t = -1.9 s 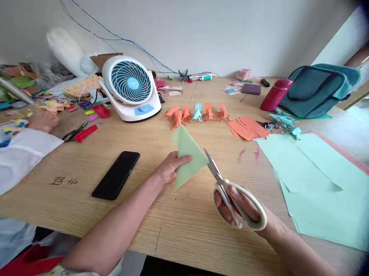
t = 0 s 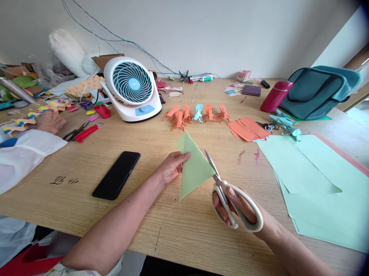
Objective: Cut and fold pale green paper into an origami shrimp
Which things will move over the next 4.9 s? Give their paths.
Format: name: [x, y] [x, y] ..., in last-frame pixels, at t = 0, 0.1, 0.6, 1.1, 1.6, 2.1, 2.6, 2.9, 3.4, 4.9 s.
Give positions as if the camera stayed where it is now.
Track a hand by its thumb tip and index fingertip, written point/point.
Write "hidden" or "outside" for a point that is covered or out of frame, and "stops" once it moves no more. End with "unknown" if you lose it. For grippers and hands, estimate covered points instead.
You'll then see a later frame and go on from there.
pale green folded paper triangle: [194, 166] [194, 166] [194, 166] [197, 171] [197, 170] [198, 174] [200, 176] [200, 177] [201, 180] [205, 187]
left hand: [191, 155]/[194, 157] [191, 154]/[195, 156] [191, 154]/[194, 157] [195, 159]/[196, 160] [195, 159]/[196, 162] [197, 162]/[197, 165] [199, 164]/[200, 167] [199, 164]/[200, 167] [202, 168]/[202, 171] [206, 174]/[207, 177]

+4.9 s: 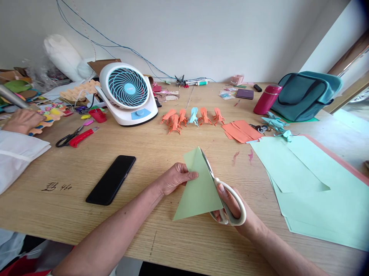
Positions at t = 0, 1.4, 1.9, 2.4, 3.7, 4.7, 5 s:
white-handled scissors: [219, 187] [219, 187] [221, 183] [234, 166] stops
pale green folded paper triangle: [199, 189] [200, 194] [200, 196] [198, 186] [195, 183] [192, 177] [191, 176]
pale green paper strip: hidden hidden [193, 162] [188, 155] [218, 156] [237, 126] [237, 126]
left hand: [200, 176]/[202, 179] [202, 180]/[204, 183] [204, 183]/[208, 184] [200, 172]/[199, 173] [200, 169]/[198, 170] [195, 161]/[192, 168] [191, 159]/[190, 165]
right hand: [215, 186]/[216, 211] [216, 183]/[216, 208] [221, 180]/[220, 206] [234, 173]/[242, 179] [233, 167]/[233, 174] [252, 131]/[253, 132] [242, 148]/[241, 148]

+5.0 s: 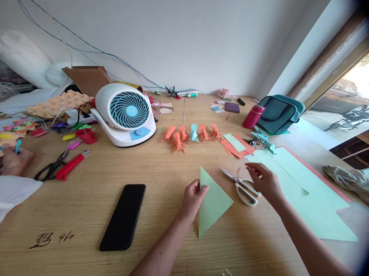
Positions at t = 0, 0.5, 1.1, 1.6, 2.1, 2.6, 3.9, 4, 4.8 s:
pale green folded paper triangle: [212, 202] [209, 195] [218, 197] [215, 186] [211, 182] [209, 181] [206, 195] [206, 195] [200, 200]
left hand: [211, 186]/[207, 189] [204, 182]/[202, 183] [197, 178]/[193, 183] [191, 176]/[189, 178] [186, 171]/[189, 173] [216, 196]/[211, 196] [185, 173]/[184, 174] stops
right hand: [247, 168]/[244, 166] [219, 198]/[221, 202] [227, 198]/[229, 210] [216, 204]/[218, 210] [221, 201]/[216, 202] [218, 203]/[215, 206] [233, 212]/[224, 201] [234, 212]/[224, 201] [219, 208]/[212, 187]

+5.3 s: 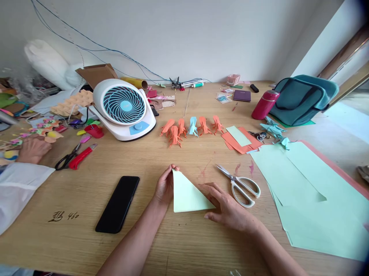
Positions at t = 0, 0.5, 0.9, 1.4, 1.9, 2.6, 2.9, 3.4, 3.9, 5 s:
pale green folded paper triangle: [188, 196] [189, 193] [188, 191] [194, 183] [195, 195] [197, 199] [198, 203] [198, 207] [199, 207] [196, 203]
left hand: [173, 167]/[172, 169] [173, 167]/[173, 168] [176, 168]/[175, 162] [176, 170]/[178, 164] [184, 183]/[185, 176] [190, 188]/[194, 187] [189, 194]/[194, 192] [187, 197]/[196, 195] [186, 208]/[197, 195] [197, 216]/[199, 216]
right hand: [206, 218]/[196, 189] [208, 206]/[200, 191] [208, 203]/[202, 191] [214, 192]/[209, 195] [218, 193]/[208, 188] [223, 200]/[206, 191] [219, 195]/[206, 192] [217, 198]/[207, 198] [216, 207]/[209, 204] [215, 210]/[212, 214]

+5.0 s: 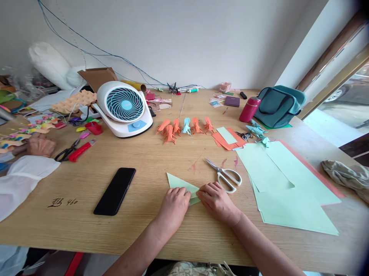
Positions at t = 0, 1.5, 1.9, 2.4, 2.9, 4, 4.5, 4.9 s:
pale green folded paper triangle: [186, 189] [188, 196] [188, 199] [191, 197] [192, 196] [194, 190] stops
left hand: [186, 201]/[188, 201] [186, 197]/[185, 202] [186, 191]/[185, 195] [193, 197]/[189, 193] [188, 200]/[191, 190] [196, 194]/[197, 184] [197, 197]/[195, 189] [199, 198]/[197, 192]
right hand: [202, 195]/[199, 199] [208, 196]/[204, 199] [208, 194]/[206, 198] [209, 194]/[207, 196] [210, 194]/[207, 195] [211, 191]/[208, 191] [211, 191]/[208, 193] [209, 193]/[206, 193]

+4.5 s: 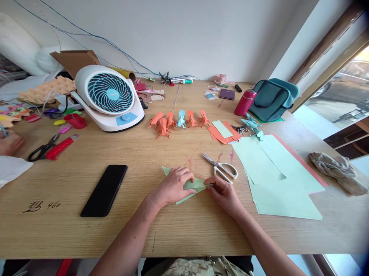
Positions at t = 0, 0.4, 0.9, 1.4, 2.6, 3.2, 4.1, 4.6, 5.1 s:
pale green folded paper triangle: [190, 186] [190, 188] [188, 190] [188, 189] [189, 188] [189, 188] [186, 193] [193, 173] [196, 184]
left hand: [194, 192]/[192, 184] [196, 193]/[194, 187] [198, 193]/[194, 189] [198, 191]/[194, 188] [192, 196]/[191, 188] [192, 196]/[190, 188] [192, 194]/[190, 192] [197, 171]/[194, 173] [198, 176]/[197, 179]
right hand: [208, 186]/[205, 188] [206, 188]/[203, 188] [205, 188]/[202, 190] [207, 187]/[205, 189] [206, 188]/[204, 192] [206, 188]/[204, 192] [208, 187]/[205, 190] [209, 167]/[207, 157] [203, 167]/[201, 169]

